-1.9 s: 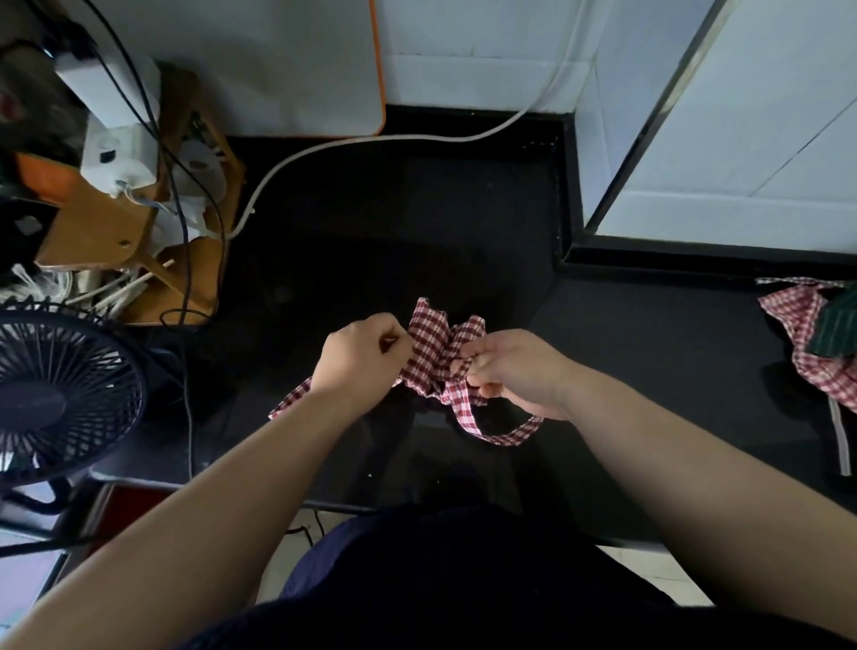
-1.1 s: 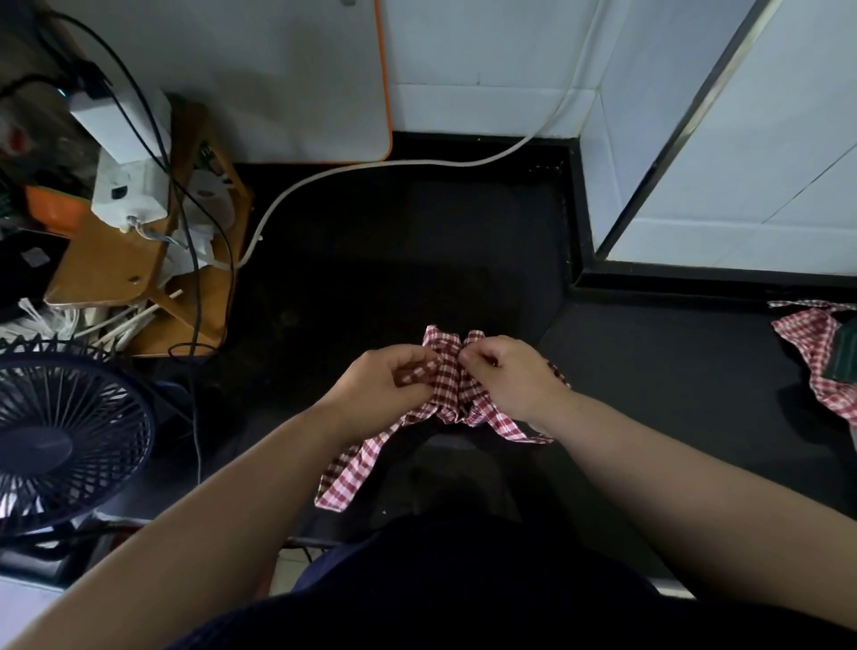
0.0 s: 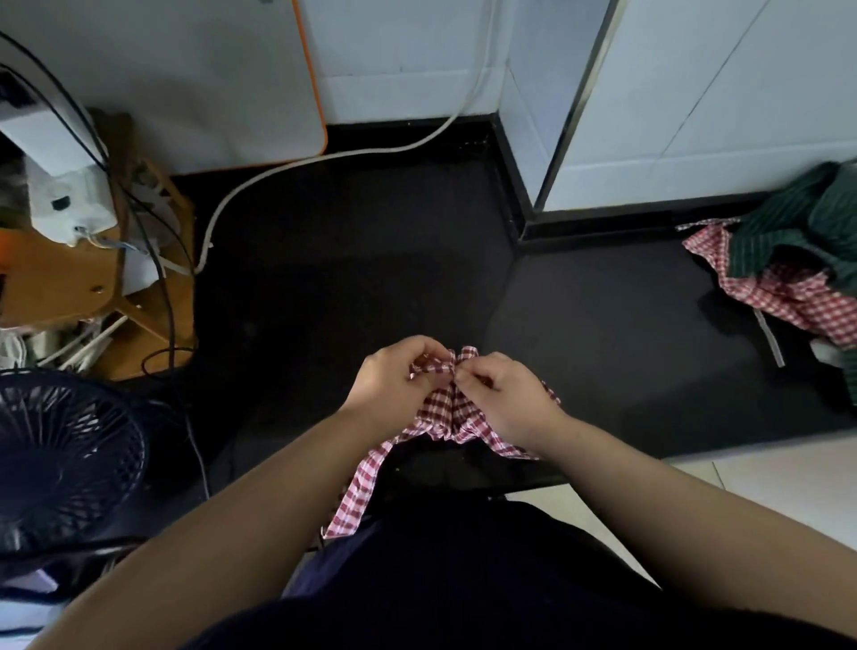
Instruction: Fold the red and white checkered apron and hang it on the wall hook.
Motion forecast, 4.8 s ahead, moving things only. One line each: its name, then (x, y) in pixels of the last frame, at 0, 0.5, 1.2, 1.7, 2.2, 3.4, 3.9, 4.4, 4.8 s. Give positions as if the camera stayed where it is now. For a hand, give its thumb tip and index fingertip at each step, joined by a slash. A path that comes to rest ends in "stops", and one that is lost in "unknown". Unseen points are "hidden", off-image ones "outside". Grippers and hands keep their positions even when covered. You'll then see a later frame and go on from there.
red and white checkered apron: (450, 405) (426, 419) (432, 418) (438, 420) (433, 414) (446, 410) (438, 416) (431, 413) (429, 416)
left hand: (448, 368)/(454, 354) (428, 386)/(424, 386) (432, 383)/(429, 385) (432, 375)/(427, 384) (431, 373)/(429, 381) (420, 377)/(412, 381) (435, 377)/(429, 372) (426, 379)/(422, 373) (413, 380)/(429, 383)
right hand: (455, 367)/(445, 373) (425, 393)/(415, 383) (437, 388)/(432, 395) (451, 384)/(441, 385) (432, 411)/(459, 411) (473, 381)/(472, 385) (467, 393)/(463, 378) (456, 384)/(451, 385) (453, 390)/(447, 373)

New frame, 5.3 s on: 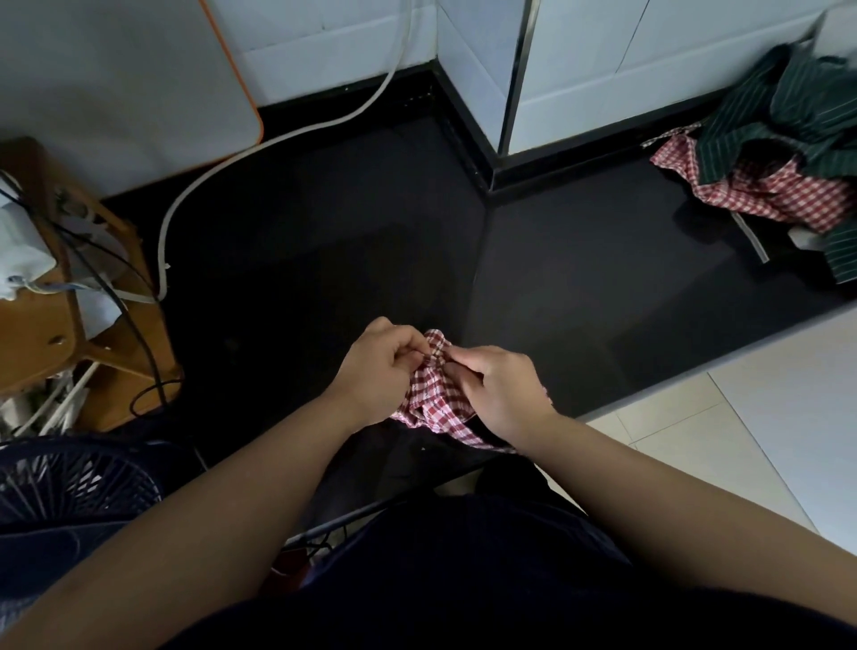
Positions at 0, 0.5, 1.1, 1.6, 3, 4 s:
red and white checkered apron: (433, 391) (427, 394) (431, 404) (422, 393) (563, 304) (701, 249)
left hand: (414, 348)/(428, 355) (408, 351)/(424, 353) (400, 357)/(416, 357) (399, 365)/(408, 354) (516, 275)/(477, 258) (685, 277)/(651, 210)
right hand: (450, 363)/(443, 339) (440, 359)/(429, 353) (407, 374)/(436, 383) (451, 358)/(464, 384) (602, 225)/(624, 249) (785, 230)/(797, 242)

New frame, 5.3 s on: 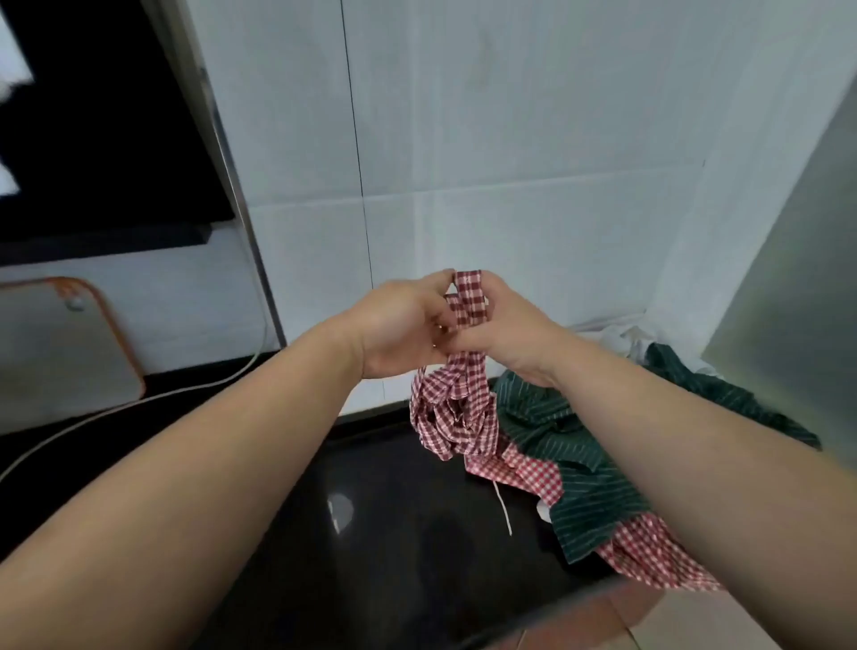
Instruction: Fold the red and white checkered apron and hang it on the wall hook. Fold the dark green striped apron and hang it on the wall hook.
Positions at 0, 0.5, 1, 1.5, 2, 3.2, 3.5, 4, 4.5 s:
red and white checkered apron: (453, 402) (500, 380) (405, 215) (369, 88) (396, 138) hidden hidden hidden hidden
dark green striped apron: (589, 449) (589, 449) (589, 449) (589, 449) (589, 449) (589, 449) (650, 415) (540, 414) (278, 529)
left hand: (450, 328)/(485, 287) (485, 205)/(509, 176) outside outside outside (529, 434)/(531, 429) (547, 453)/(535, 405) (481, 362)/(485, 371) (180, 472)/(94, 460)
right hand: (438, 350)/(438, 295) (510, 194)/(502, 174) outside outside outside (576, 486)/(596, 437) (606, 420)/(596, 429) (567, 379)/(581, 352) (362, 462)/(371, 428)

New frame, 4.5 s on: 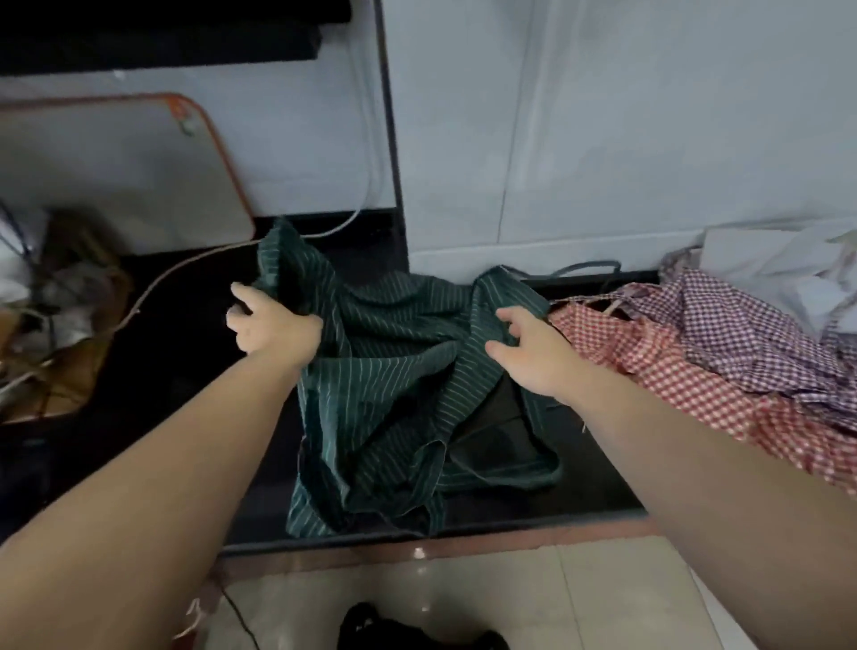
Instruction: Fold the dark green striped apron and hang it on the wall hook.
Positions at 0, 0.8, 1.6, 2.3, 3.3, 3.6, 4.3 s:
dark green striped apron: (395, 382) (277, 377) hidden hidden hidden hidden hidden
left hand: (309, 310)/(235, 283) (307, 488)/(329, 425) (287, 435)/(317, 441) outside/(715, 600) outside outside (229, 496)/(239, 491)
right hand: (490, 337)/(500, 303) (390, 405)/(427, 361) (472, 464)/(505, 435) outside outside outside/(774, 621) (617, 571)/(631, 507)

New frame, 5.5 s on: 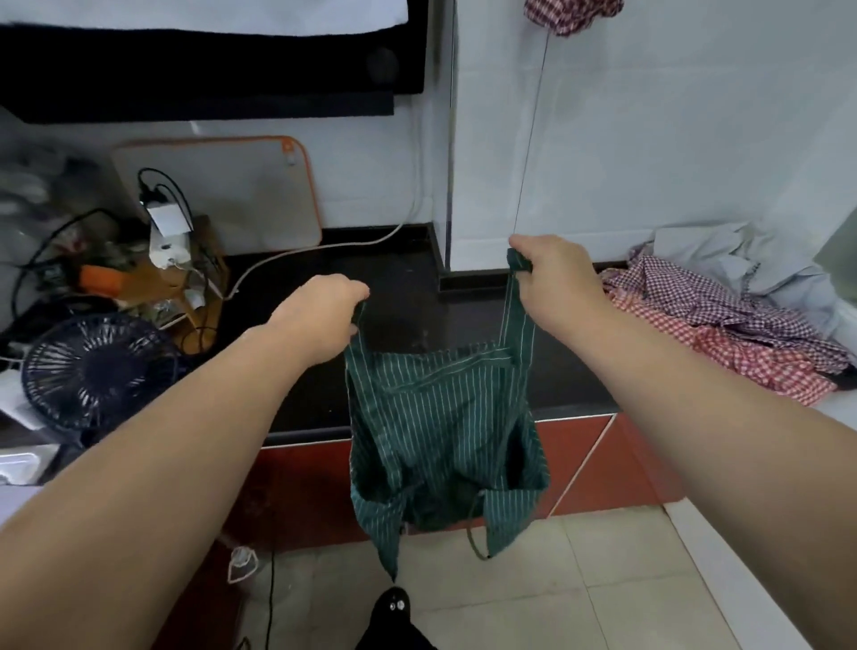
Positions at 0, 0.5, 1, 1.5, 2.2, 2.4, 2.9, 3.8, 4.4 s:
dark green striped apron: (442, 436) (358, 353) (336, 279) (346, 304) (370, 347) stops
left hand: (350, 323)/(363, 288) (273, 179)/(275, 188) (254, 116)/(263, 112) (302, 217)/(296, 200) (340, 363)/(305, 357) (321, 344)/(319, 355) (337, 348)/(340, 346) (358, 353)/(358, 344) (345, 332)/(352, 331)
right hand: (530, 268)/(515, 242) (429, 168)/(435, 173) (345, 116)/(349, 122) (374, 186)/(375, 171) (412, 348)/(431, 335) (417, 321)/(417, 325) (380, 341)/(387, 333) (372, 336)/(376, 330) (362, 328)/(369, 327)

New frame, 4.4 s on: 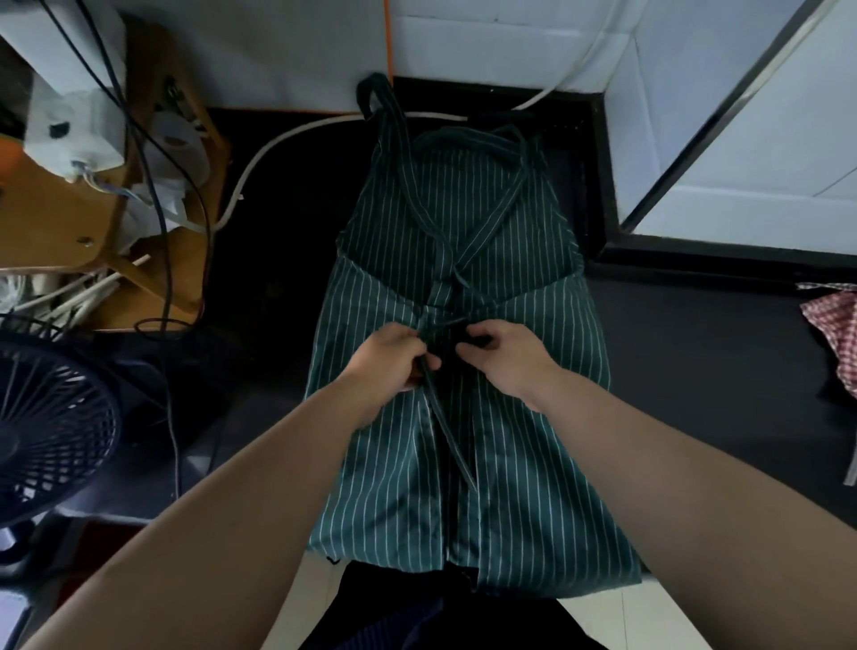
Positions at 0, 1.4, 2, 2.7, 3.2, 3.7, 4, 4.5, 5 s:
dark green striped apron: (458, 362) (457, 346) (461, 350) (463, 348) (458, 350) (444, 317) (441, 323) (444, 355) (443, 369)
left hand: (423, 344)/(434, 339) (307, 308)/(303, 314) (336, 293)/(326, 261) (352, 272)/(343, 271) (404, 318)/(399, 294) (396, 208)/(388, 191) (429, 304)/(402, 286) (428, 348)/(417, 356) (424, 393)/(423, 340)
right hand: (453, 337)/(462, 322) (588, 294)/(585, 307) (588, 309)/(601, 294) (533, 288)/(561, 289) (502, 299)/(508, 306) (470, 207)/(476, 194) (457, 279)/(474, 284) (461, 346)/(471, 361) (455, 365)/(466, 327)

